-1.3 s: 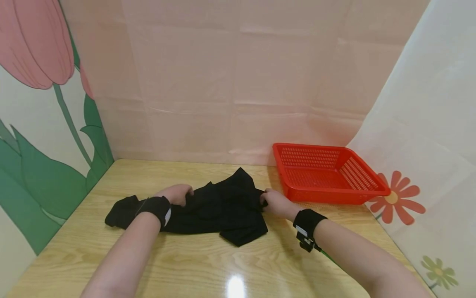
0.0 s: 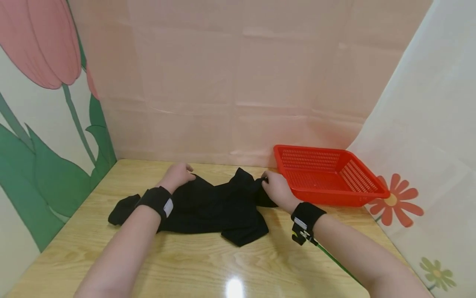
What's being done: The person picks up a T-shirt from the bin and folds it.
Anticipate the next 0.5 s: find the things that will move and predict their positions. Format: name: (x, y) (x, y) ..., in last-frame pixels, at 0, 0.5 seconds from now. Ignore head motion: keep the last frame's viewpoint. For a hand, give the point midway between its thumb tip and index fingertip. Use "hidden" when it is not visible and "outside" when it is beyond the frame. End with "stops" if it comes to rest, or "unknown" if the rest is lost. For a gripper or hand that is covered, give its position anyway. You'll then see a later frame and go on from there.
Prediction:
left hand: (205, 175) (183, 154)
right hand: (275, 180) (285, 161)

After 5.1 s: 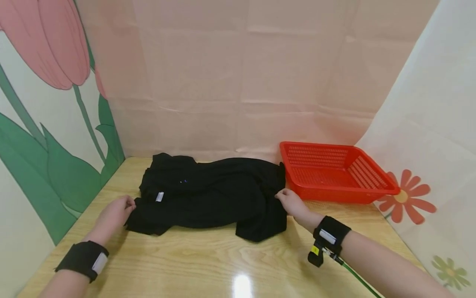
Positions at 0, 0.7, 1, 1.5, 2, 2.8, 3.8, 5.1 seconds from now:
black T-shirt: (209, 195) (213, 197) (213, 197) (214, 203) (215, 203) (216, 202) (218, 220) (216, 231)
left hand: (145, 207) (132, 195) (129, 200) (140, 218) (154, 243) (149, 218) (151, 256) (164, 291)
right hand: (289, 197) (312, 199) (316, 203) (319, 216) (316, 227) (314, 214) unknown

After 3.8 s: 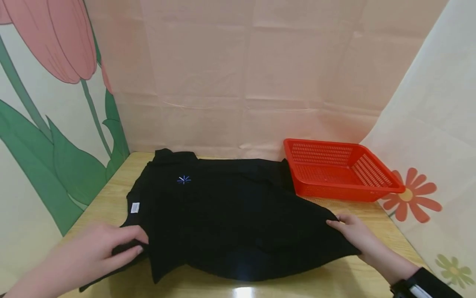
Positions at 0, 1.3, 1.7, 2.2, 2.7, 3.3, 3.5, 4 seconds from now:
black T-shirt: (222, 215) (220, 226) (220, 226) (220, 226) (220, 224) (221, 214) (222, 211) (222, 210)
left hand: (157, 248) (169, 283) (163, 248) (183, 219) (187, 217) (190, 204) (191, 202) (192, 199)

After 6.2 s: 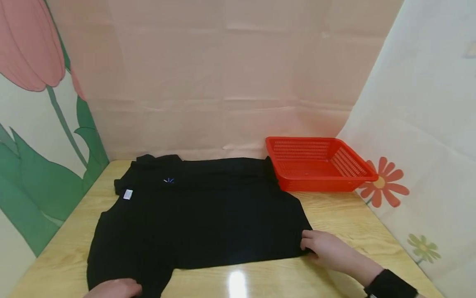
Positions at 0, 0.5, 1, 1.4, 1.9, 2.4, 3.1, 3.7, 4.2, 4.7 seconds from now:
right hand: (319, 254) (315, 238) (317, 223) (323, 220) (331, 228) (309, 209) (290, 191) (286, 191) (285, 195) (293, 207)

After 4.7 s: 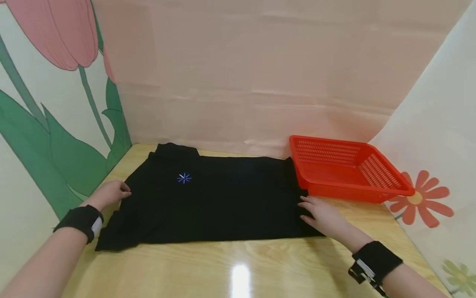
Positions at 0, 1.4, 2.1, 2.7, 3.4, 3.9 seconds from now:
black T-shirt: hidden (217, 199) (218, 201) (217, 211) stops
right hand: (312, 212) (308, 225) (307, 235) unknown

